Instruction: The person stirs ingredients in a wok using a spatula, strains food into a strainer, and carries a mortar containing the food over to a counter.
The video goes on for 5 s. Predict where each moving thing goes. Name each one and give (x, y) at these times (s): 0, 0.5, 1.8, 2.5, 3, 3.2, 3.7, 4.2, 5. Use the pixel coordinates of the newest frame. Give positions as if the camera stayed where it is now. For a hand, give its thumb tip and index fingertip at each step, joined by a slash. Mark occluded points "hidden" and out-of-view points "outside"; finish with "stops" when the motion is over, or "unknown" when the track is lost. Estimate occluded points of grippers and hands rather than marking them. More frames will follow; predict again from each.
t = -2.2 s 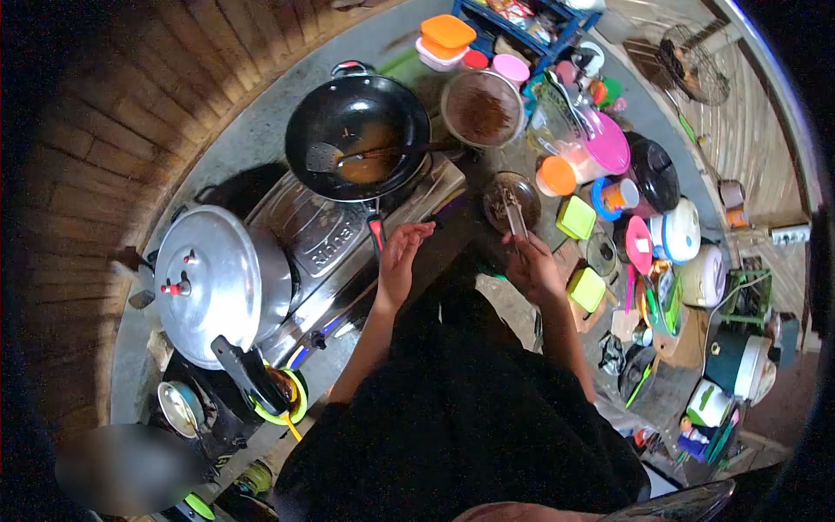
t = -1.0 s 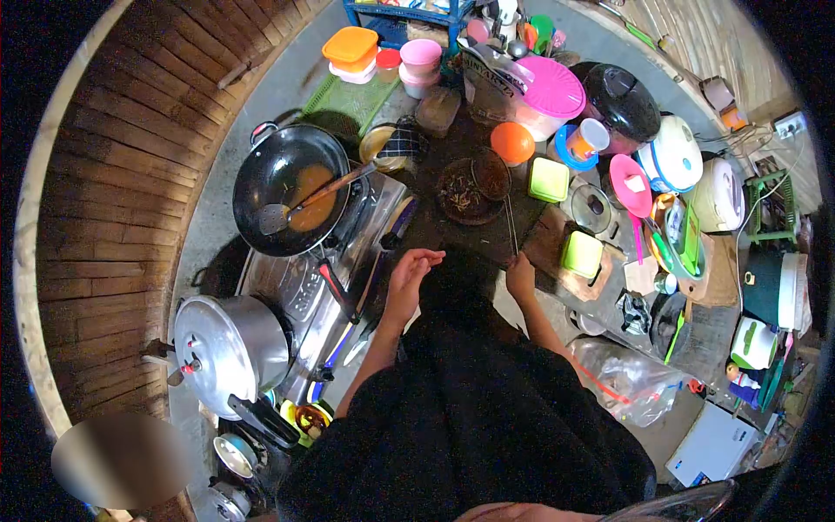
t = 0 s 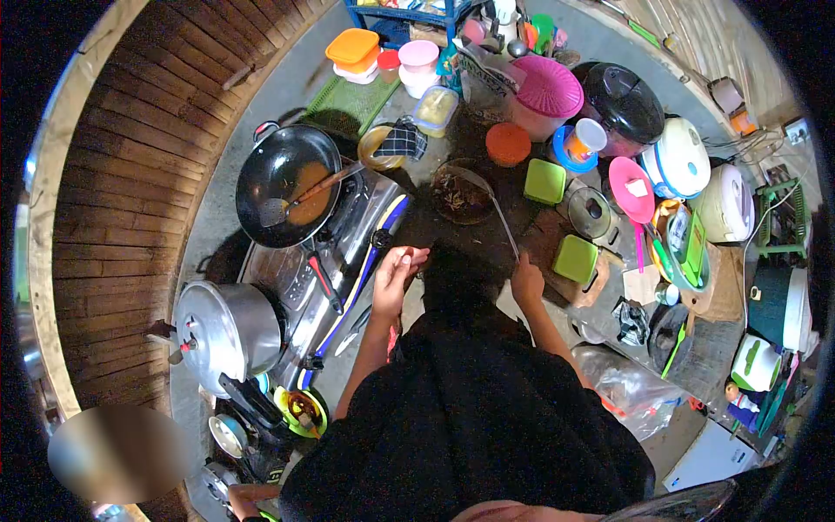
metal mesh strainer with long handle: (472, 183) (474, 180) (466, 176) (461, 186) (460, 181) (453, 156) (268, 198) (254, 200) (248, 212)
left hand: (407, 252)/(417, 249) (424, 252)/(434, 248) (382, 304)/(391, 298) (356, 333)/(364, 326) (352, 328)/(361, 322) (346, 322)/(354, 315) (316, 313)/(324, 303) (307, 327)/(313, 319) (302, 300)/(309, 293)
right hand: (518, 261)/(522, 255) (529, 257)/(533, 249) (518, 258)/(523, 248) (510, 254)/(518, 251) (503, 260)/(507, 261) (493, 253)/(492, 259) (351, 237)/(355, 243) (316, 220)/(322, 222) (321, 241)/(329, 242)

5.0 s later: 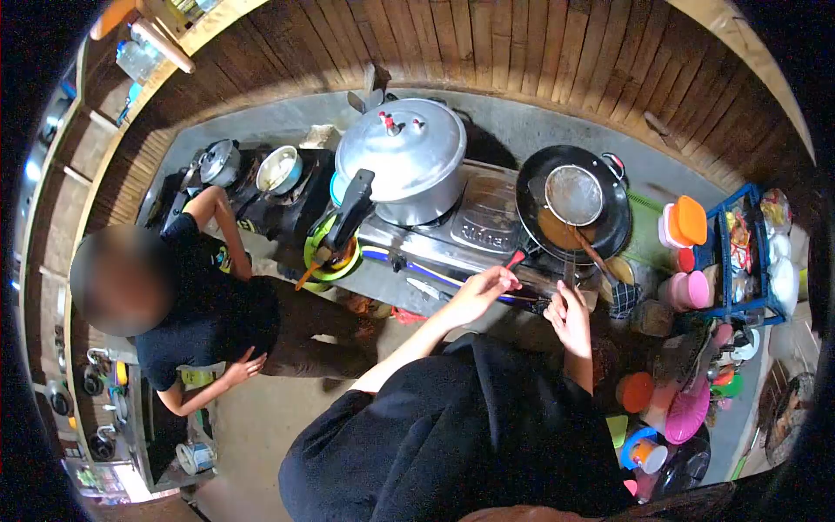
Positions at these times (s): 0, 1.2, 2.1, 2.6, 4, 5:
metal mesh strainer with long handle: (574, 196) (604, 217) (573, 202) (572, 208) stops
shallow brown speckled dish (mortar): (599, 360) (599, 360) (599, 360) (599, 360) (596, 367) (583, 471)
left hand: (508, 278)/(514, 280) (496, 307)/(502, 309) (515, 282)/(521, 284) (521, 289)/(529, 290) (573, 355)/(571, 348) (564, 434)/(571, 424)
right hand: (562, 280)/(563, 288) (563, 318)/(566, 321) (553, 283)/(566, 279) (556, 293)/(567, 291) (589, 395)/(597, 398) (565, 501)/(572, 498)

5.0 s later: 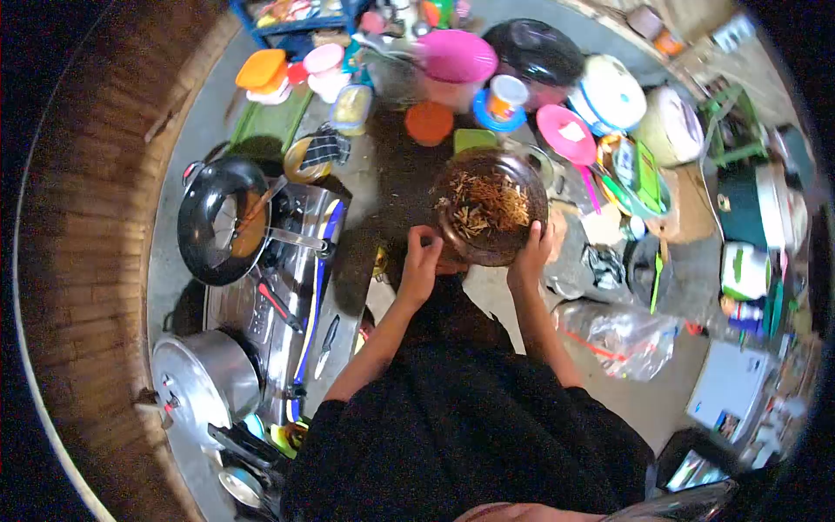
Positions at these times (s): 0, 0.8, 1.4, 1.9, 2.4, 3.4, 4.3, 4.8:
shallow brown speckled dish (mortar): (489, 206) (651, 414) (643, 441) (645, 461) (659, 471) (716, 428) (752, 381) (757, 349)
left hand: (437, 236)/(429, 226) (628, 392)/(638, 375) (636, 418)/(643, 414) (643, 441)/(648, 437) (655, 456)/(661, 450) (712, 421)/(716, 410) (746, 382)/(751, 370) (752, 356)/(755, 341)
right hand: (538, 217)/(537, 205) (641, 430)/(644, 423) (618, 462)/(615, 460) unknown

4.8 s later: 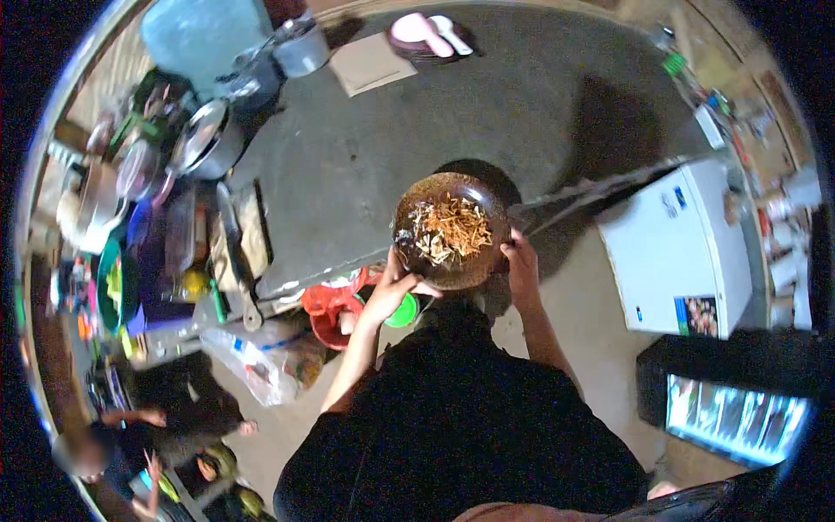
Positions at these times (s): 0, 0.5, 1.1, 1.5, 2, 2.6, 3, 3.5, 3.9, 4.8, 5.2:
shallow brown speckled dish (mortar): (451, 231) (433, 204) (423, 191) (423, 193) (396, 183) (398, 182) (398, 181) (398, 170) (405, 159) (427, 186) (407, 175)
left hand: (417, 272)/(400, 232) (413, 245)/(386, 225) (392, 262)/(387, 248) (397, 253)/(380, 243) (346, 223)/(329, 215) (317, 203)/(307, 197) (356, 208)/(347, 199) (346, 190)/(342, 183) (331, 189)/(342, 186) (339, 190)/(345, 187) (362, 199)/(360, 191)
right hand: (504, 241)/(509, 225) (476, 204)/(477, 189) (481, 205)/(472, 187) (460, 163)/(454, 147) (448, 180)/(443, 155) (406, 134)/(406, 128) (419, 151)/(417, 143) (431, 140)/(428, 133) (443, 130)/(437, 130) (445, 146)/(444, 146) (440, 146)/(439, 144)

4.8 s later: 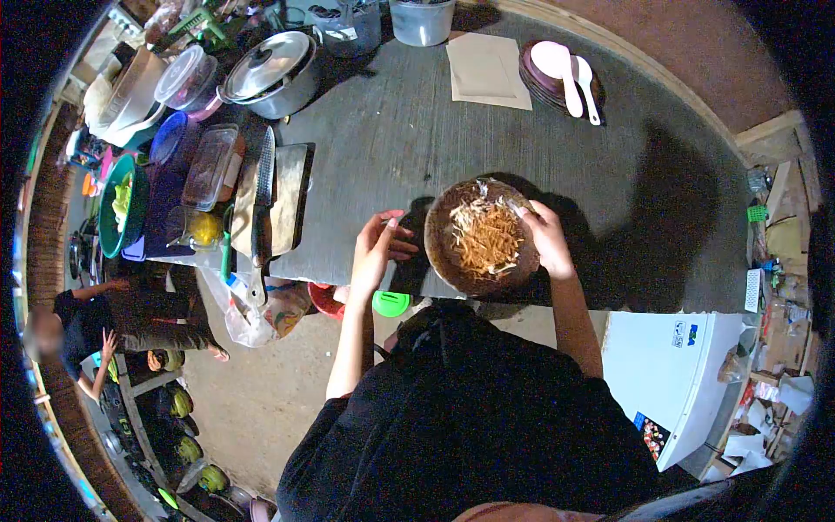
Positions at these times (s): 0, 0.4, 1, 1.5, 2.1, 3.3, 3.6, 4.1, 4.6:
shallow brown speckled dish (mortar): (483, 238) (470, 223) (480, 229) (476, 242) (469, 230) (481, 233) (481, 237) (470, 245) (442, 232)
left hand: (394, 217)/(401, 210) (414, 232)/(415, 216) (392, 220)/(399, 205) (410, 232)/(422, 219) (390, 235)/(413, 227) (395, 223)/(411, 206) (398, 225)/(416, 215) (421, 239)/(424, 221) (391, 231)/(393, 218)
right hand: (521, 205)/(519, 199) (517, 208)/(516, 199) (522, 213)/(515, 206) (521, 214)/(516, 207) (518, 219)/(512, 212) (528, 219)/(527, 212) (527, 224)/(524, 217) (526, 226)/(516, 218) (543, 237)/(539, 219)

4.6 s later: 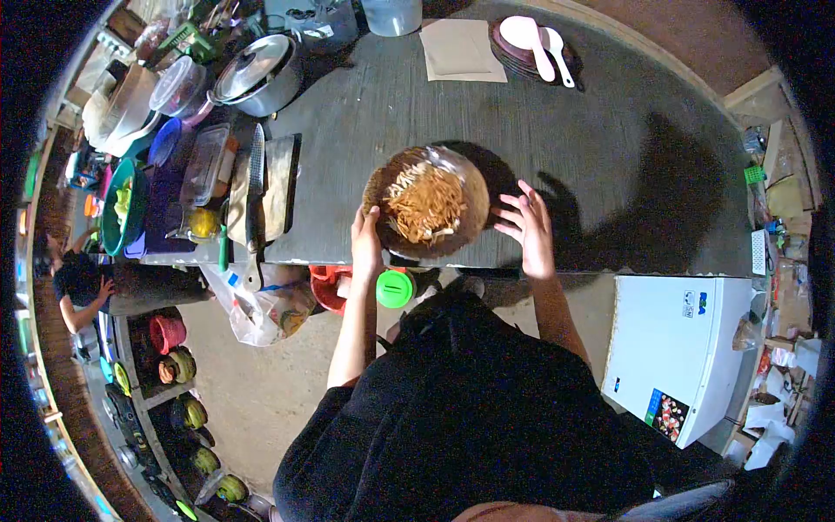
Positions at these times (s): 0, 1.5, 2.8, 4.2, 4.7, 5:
shallow brown speckled dish (mortar): (427, 202) (544, 294) (521, 273) (472, 194) (454, 226) (464, 216)
left hand: (375, 202)/(377, 192) (471, 285)/(471, 263) (447, 284)/(461, 261) (344, 226)/(352, 195) (357, 215)/(379, 197) (366, 209)/(388, 192)
right hand: (525, 193)/(521, 179) (601, 290)/(592, 271) (572, 253)/(561, 248) (527, 197)/(518, 190) (511, 209)/(503, 206) (512, 207)/(508, 201)

